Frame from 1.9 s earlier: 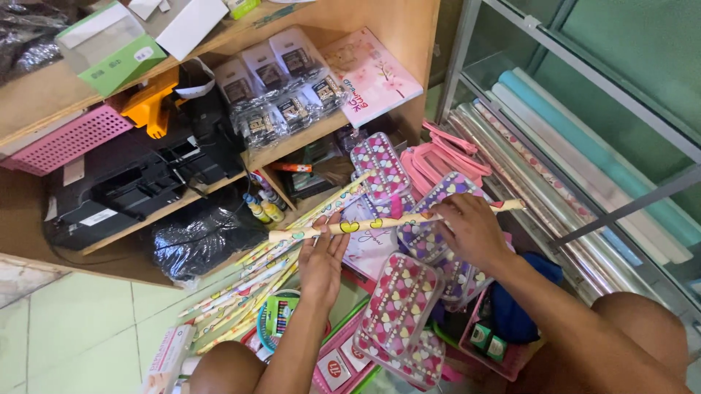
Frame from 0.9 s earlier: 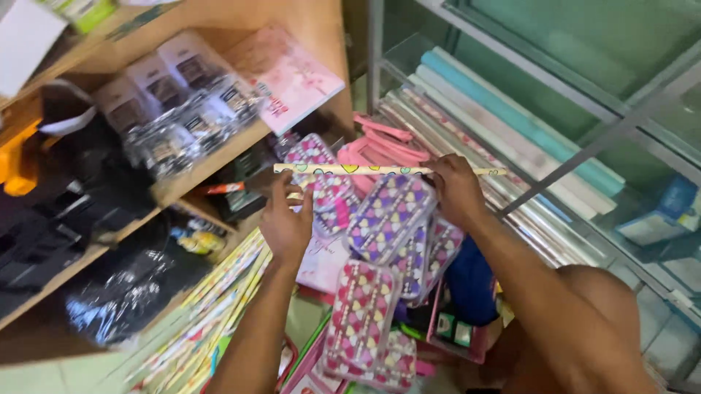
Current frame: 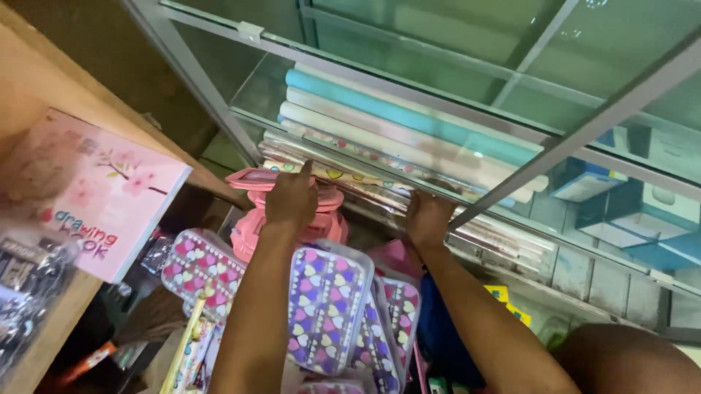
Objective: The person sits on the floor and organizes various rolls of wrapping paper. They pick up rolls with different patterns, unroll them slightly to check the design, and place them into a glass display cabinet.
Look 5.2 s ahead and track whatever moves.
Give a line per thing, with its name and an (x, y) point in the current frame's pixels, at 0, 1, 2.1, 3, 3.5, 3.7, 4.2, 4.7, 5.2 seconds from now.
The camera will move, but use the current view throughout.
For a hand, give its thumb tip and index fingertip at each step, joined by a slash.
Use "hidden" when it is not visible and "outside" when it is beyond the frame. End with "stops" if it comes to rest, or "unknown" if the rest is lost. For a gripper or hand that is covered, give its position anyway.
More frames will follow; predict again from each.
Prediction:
cream heart-patterned wrapping paper roll: (389, 184) (385, 166) (375, 161) stops
left hand: (310, 189)/(305, 159) (283, 234)/(280, 203) outside outside outside outside outside outside outside
right hand: (412, 196)/(413, 185) (389, 186)/(390, 178) outside (225, 346)/(202, 345) (328, 367)/(300, 349) (329, 381)/(296, 373) (330, 342)/(303, 334) (305, 342)/(278, 336) (288, 323)/(259, 321)

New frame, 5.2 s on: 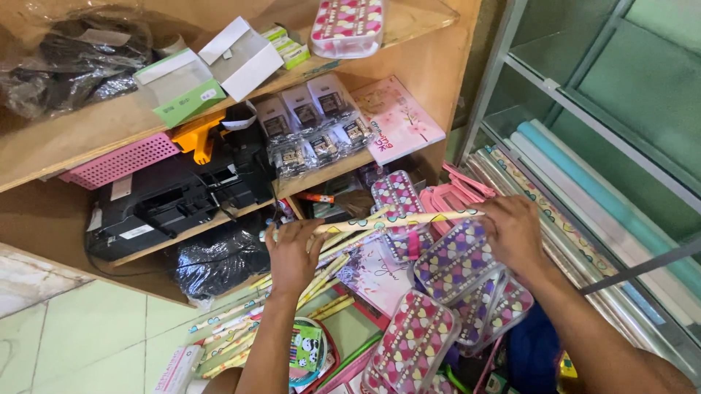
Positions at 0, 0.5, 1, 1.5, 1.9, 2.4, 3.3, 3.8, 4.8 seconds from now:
cream heart-patterned wrapping paper roll: (386, 222) (388, 223) (387, 231) (399, 230) (402, 231) (401, 233) (409, 236) (420, 227) (418, 216)
left hand: (323, 238)/(322, 222) (320, 238)/(319, 226) (340, 247)/(340, 232) (352, 247)/(350, 230) (357, 246)/(356, 230) (354, 245)/(352, 230) (360, 250)/(358, 236) (350, 245)/(346, 234) (334, 234)/(331, 221)
right hand: (481, 221)/(472, 206) (478, 220)/(470, 205) (469, 225)/(463, 209) (460, 229)/(452, 216) (455, 235)/(447, 223) (464, 231)/(458, 219) (455, 237)/(444, 222) (461, 233)/(456, 216) (480, 219)/(474, 203)

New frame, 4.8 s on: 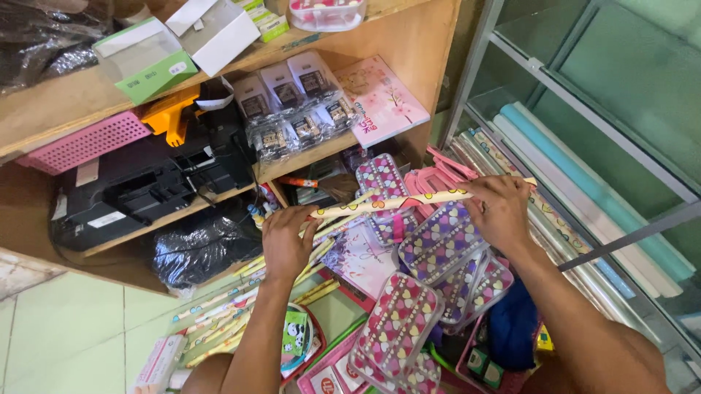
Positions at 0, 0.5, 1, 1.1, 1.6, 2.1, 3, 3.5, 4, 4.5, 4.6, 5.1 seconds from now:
cream heart-patterned wrapping paper roll: (403, 201) (392, 202) (392, 197) (391, 201) (380, 220) (386, 230) (420, 200) (446, 195) (450, 203) (438, 225) (446, 220) (396, 216)
left hand: (318, 222)/(314, 209) (307, 223)/(303, 208) (307, 217)/(304, 201) (317, 216)/(318, 200) (342, 230)/(344, 217) (373, 239)/(373, 225) (352, 237)/(349, 230) (361, 230)/(377, 242) (368, 235)/(352, 218) (327, 219)/(326, 220) (330, 220)/(325, 219) (341, 228)/(338, 218)
right hand: (465, 203)/(459, 186) (469, 200)/(461, 184) (475, 193)/(468, 184) (470, 197)/(463, 186) (442, 220)/(439, 206) (412, 234)/(406, 220) (434, 206)/(425, 191) (425, 223)/(408, 210) (430, 227)/(410, 210) (429, 232)/(422, 220) (431, 230)/(424, 218) (445, 222)/(435, 207)

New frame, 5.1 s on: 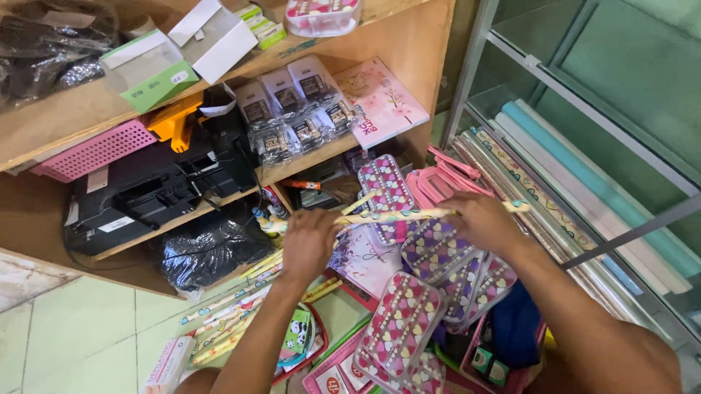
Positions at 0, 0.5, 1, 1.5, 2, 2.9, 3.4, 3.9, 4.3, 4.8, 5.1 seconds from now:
cream heart-patterned wrapping paper roll: (399, 216) (395, 216) (437, 200) (477, 201) (520, 213) (536, 196) stops
yellow printed wrapping paper roll: hidden hidden hidden hidden hidden hidden hidden hidden (296, 286) (283, 271) (321, 240)
left hand: (345, 229)/(342, 218) (346, 232)/(345, 219) (407, 199)/(409, 188) (462, 186)/(464, 176) (474, 185)/(479, 166) (461, 180)/(460, 162) (379, 217)/(375, 202) (273, 296)/(262, 285) (270, 308)/(260, 300) (271, 296)/(253, 281) (292, 256)/(283, 243)
right hand: (447, 222)/(438, 207) (448, 219)/(442, 202) (487, 206)/(481, 194) (528, 218)/(526, 205) (555, 236)/(560, 225) (546, 201)/(560, 185) (515, 220)/(520, 219) (334, 292)/(328, 273) (322, 271)/(312, 257) (329, 246)/(314, 238) (410, 222)/(400, 209)

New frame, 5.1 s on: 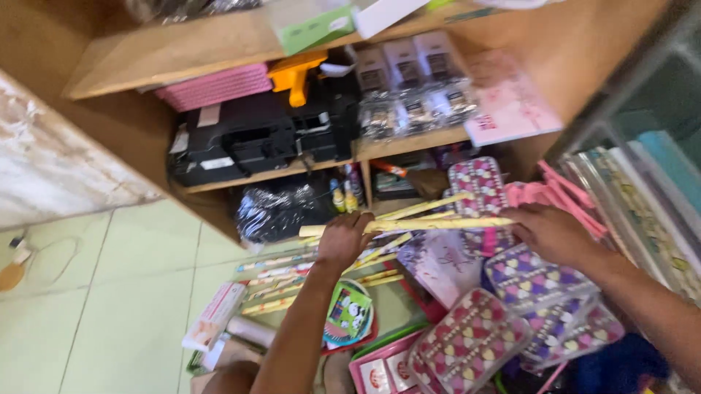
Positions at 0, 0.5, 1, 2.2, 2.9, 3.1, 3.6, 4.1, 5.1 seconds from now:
yellow printed wrapping paper roll: (407, 225) (471, 232) (478, 229) (470, 237) (453, 240) (451, 238) (489, 243) (520, 236) (508, 231)
left hand: (377, 234)/(369, 218) (433, 254)/(436, 227) (431, 244)/(423, 232) (449, 249)/(450, 234) (450, 251)/(451, 240) (449, 250)/(449, 238) (468, 259)/(468, 239) (452, 242)/(455, 227) (449, 235)/(445, 221)
right hand: (513, 231)/(503, 214) (603, 258)/(583, 231) (606, 239)/(597, 217) (586, 254)/(581, 234) (564, 264)/(553, 241) (560, 262)/(550, 244) (564, 262)/(550, 241) (587, 251)/(577, 230) (605, 245)/(592, 225)

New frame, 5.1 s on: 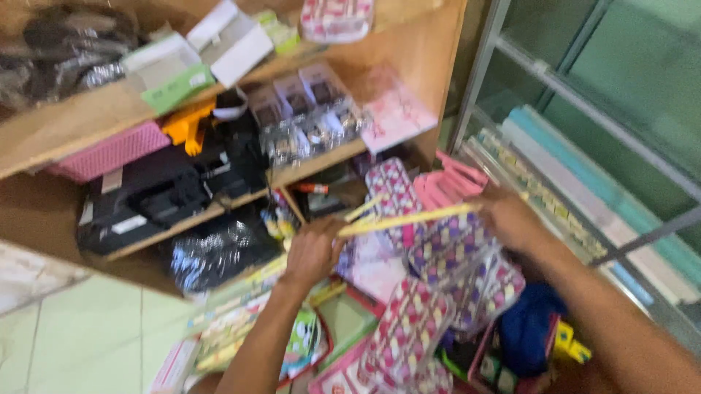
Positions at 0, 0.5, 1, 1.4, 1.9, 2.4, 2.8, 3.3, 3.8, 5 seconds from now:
yellow printed wrapping paper roll: (407, 219) (430, 195) (487, 195) (534, 210) (535, 206) (535, 199) (535, 199) hidden hidden hidden
left hand: (350, 235)/(346, 223) (392, 195)/(394, 185) (447, 178)/(451, 167) (438, 183)/(443, 169) (430, 192)/(432, 175) (333, 236)/(330, 217) (277, 279)/(265, 272) (268, 300)/(261, 293) (267, 305)/(263, 298) (261, 301)/(259, 286)
right hand: (480, 212)/(467, 198) (481, 203)/(474, 192) (527, 221)/(527, 208) (551, 227)/(561, 230) (543, 213)/(561, 213) (492, 198)/(514, 193) (351, 261)/(352, 236) (330, 283)/(308, 272) (316, 273)/(307, 261) (315, 275)/(312, 267)

